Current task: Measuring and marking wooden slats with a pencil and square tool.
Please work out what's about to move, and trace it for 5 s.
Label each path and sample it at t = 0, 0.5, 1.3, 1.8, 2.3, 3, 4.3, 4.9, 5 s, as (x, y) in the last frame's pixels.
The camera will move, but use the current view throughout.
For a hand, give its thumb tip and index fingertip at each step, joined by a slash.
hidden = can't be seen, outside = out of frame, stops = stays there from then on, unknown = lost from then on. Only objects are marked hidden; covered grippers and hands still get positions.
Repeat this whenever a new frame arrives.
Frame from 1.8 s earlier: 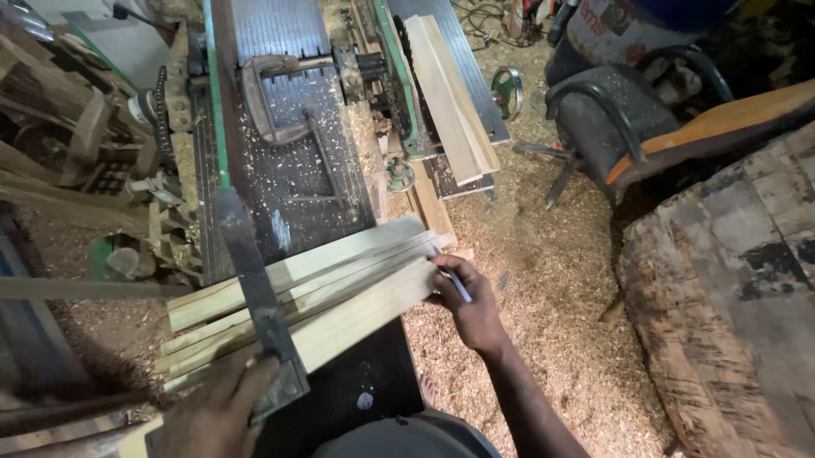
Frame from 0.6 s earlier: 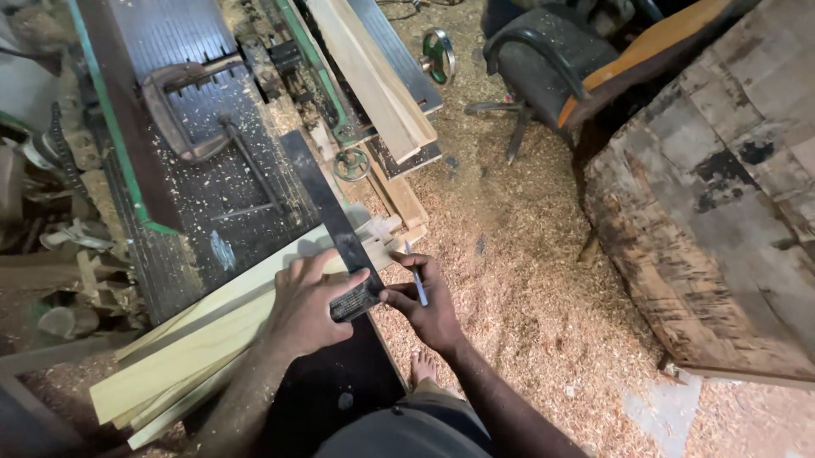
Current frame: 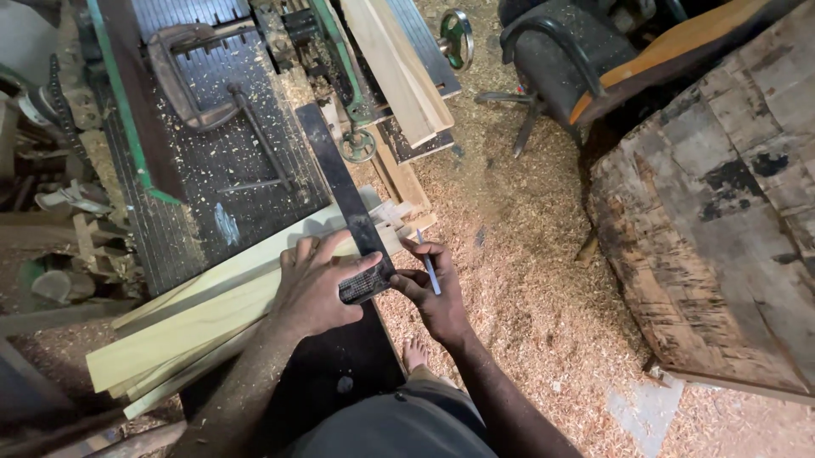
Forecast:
metal try square: (349, 207) (349, 204) (348, 203) (348, 204) (348, 202) (345, 201) (183, 286) (196, 333) (191, 334)
blue pen: (429, 267) (428, 266) (437, 265) (431, 253) (433, 252) (428, 257) (316, 300) (258, 317) (248, 321)
pale wooden slat: (244, 307) (245, 303) (245, 305) (240, 311) (239, 309) (238, 308) (216, 308) (285, 293) (285, 293)
left hand: (351, 318)/(375, 261) (351, 317)/(374, 262) (353, 319)/(376, 260) (353, 316)/(377, 260) (355, 314)/(376, 261) (354, 316)/(374, 257) (188, 386)/(172, 357) (252, 414)/(235, 399) (251, 401)/(232, 391)
right hand: (399, 280)/(417, 251) (398, 277)/(414, 249) (414, 266)/(413, 269) (405, 267)/(410, 243) (402, 268)/(412, 241) (405, 262)/(406, 260) (298, 298)/(292, 287) unknown

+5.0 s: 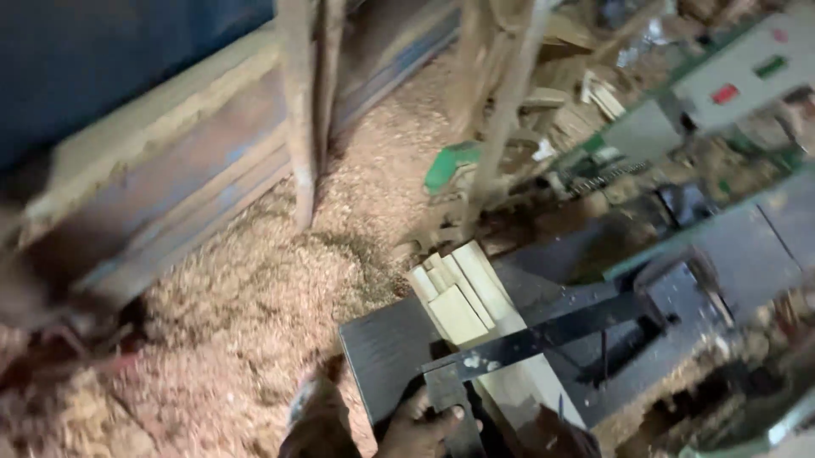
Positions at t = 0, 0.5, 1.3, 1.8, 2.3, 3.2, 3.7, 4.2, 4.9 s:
metal try square: (509, 349) (479, 337) (443, 335) (442, 333) (439, 333) (443, 331) (438, 332) (438, 330) (449, 321)
blue pen: (559, 440) (541, 393) (479, 305) (464, 298) (458, 298) (472, 309) (469, 299) (465, 297) (495, 271)
left hand: (456, 413)/(453, 380) (465, 400)/(457, 384) (448, 374)/(437, 361) (450, 369)/(432, 358) (449, 367)/(432, 350) (449, 367)/(431, 348) (449, 361)/(431, 346) (447, 362)/(427, 347) (449, 366)/(433, 358)

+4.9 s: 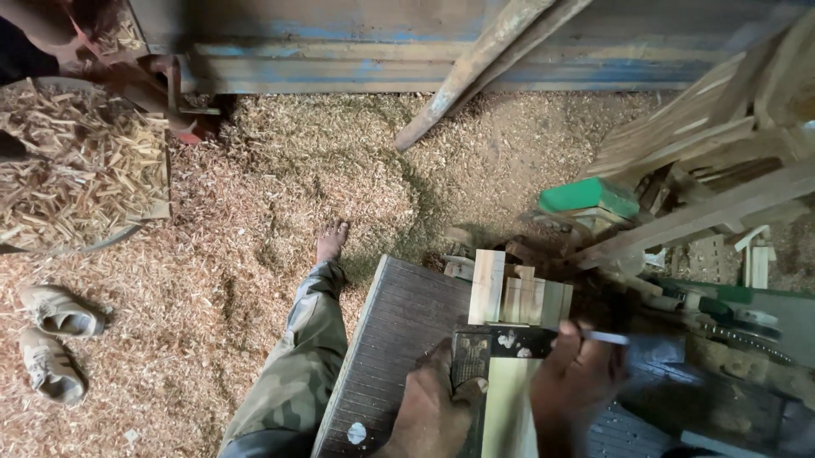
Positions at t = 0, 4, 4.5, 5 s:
blue pen: (596, 336) hidden hidden outside
right hand: (570, 327)/(568, 329) outside outside outside

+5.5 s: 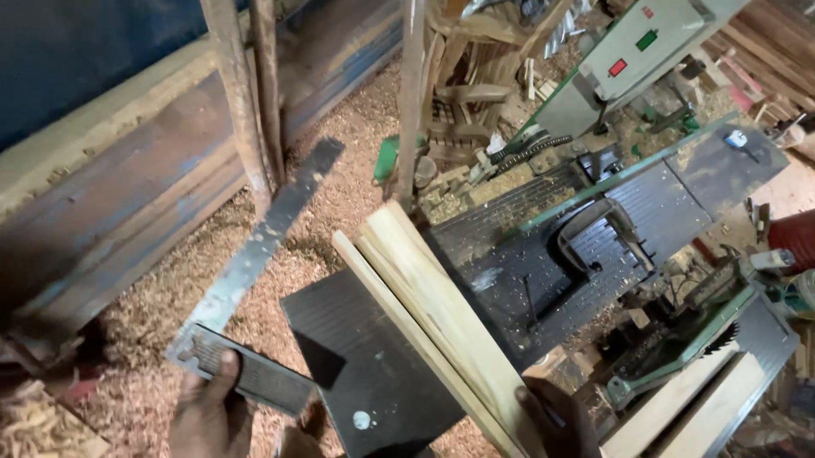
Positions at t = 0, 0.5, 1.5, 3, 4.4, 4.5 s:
metal try square: (229, 288) (225, 286) (236, 322) (367, 242) (376, 240) (376, 241)
blue pen: (550, 412) (527, 360) (509, 290) (391, 242) (399, 245) (398, 244)
pale wooden slat: (439, 337) (439, 337) (460, 300) (364, 280) stops
wooden slat with dark streak: (458, 312) (450, 277) hidden (410, 266) stops
left hand: (227, 358)/(225, 343) (232, 361)/(223, 345) (258, 388)/(250, 379) (352, 295)/(347, 289) (342, 297)/(326, 289) (342, 298)/(327, 289)
right hand: (524, 390)/(524, 380) (507, 360)/(510, 356) (487, 320)/(493, 298) (381, 238)/(374, 231) (380, 237)/(389, 238) (379, 236)/(387, 237)

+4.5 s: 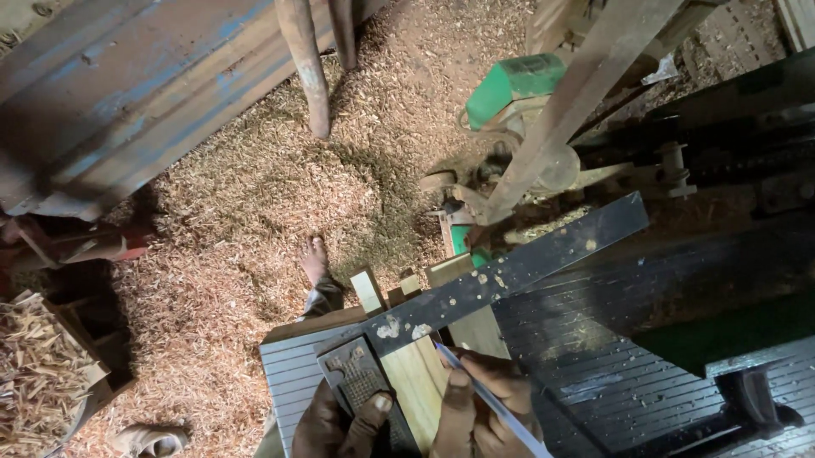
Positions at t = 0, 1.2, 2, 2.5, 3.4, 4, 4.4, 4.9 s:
metal try square: (452, 302) (449, 301) (421, 277) (433, 290) (452, 294) (443, 298) (377, 316) (260, 291)
blue pen: (490, 401) (442, 417) (513, 407) (496, 389) (472, 385) (477, 399) (451, 411) outside
left hand: (379, 397)/(363, 361) (384, 394)/(369, 360) (364, 380)/(349, 342) (375, 385)/(356, 346) (381, 389)/(368, 345) (382, 394)/(373, 355) (329, 412)/(331, 385) outside/(232, 446)
right hand: (460, 372)/(473, 366) (398, 377)/(409, 371) (488, 367)/(493, 359) (477, 369)/(477, 353) (452, 365)/(466, 361) (429, 369)/(428, 357) (410, 388)/(412, 368) outside/(654, 433)

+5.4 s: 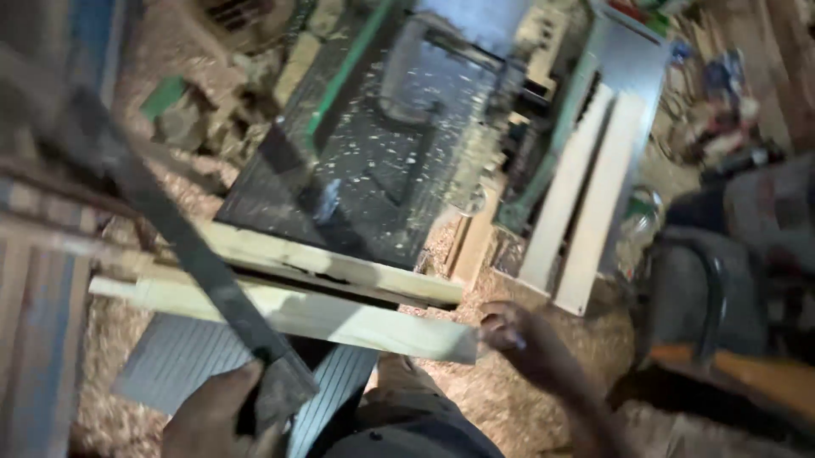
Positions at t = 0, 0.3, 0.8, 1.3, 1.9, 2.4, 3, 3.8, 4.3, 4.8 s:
metal try square: (210, 280) (288, 218) (207, 200) (404, 305) (458, 314) (476, 311) (488, 311) stops
blue pen: (507, 333) (494, 353) (478, 364) (480, 379) (499, 379) (502, 381) (494, 416) (507, 414) (457, 426) (498, 423)
pale wooden slat: (306, 314) (317, 299) (303, 289) (295, 290) (317, 289) (319, 288) (300, 306) (301, 310) (298, 304) (284, 307)
left hand: (287, 401)/(266, 354) (266, 338)/(294, 282) (230, 324)/(262, 291) (335, 400)/(375, 378) (389, 397)/(421, 379) (411, 395)/(455, 365) (428, 405)/(463, 372) (442, 389)/(462, 376) (420, 405)/(465, 374) (414, 414)/(471, 378)
right hand: (480, 330)/(482, 313) (468, 346)/(479, 326) (445, 357)/(465, 349) (450, 368)/(462, 354) (483, 359)/(485, 348) (485, 359)/(491, 359) (457, 403)/(488, 389) (503, 414)/(510, 390) (457, 432)/(457, 420) (495, 407)/(498, 397)

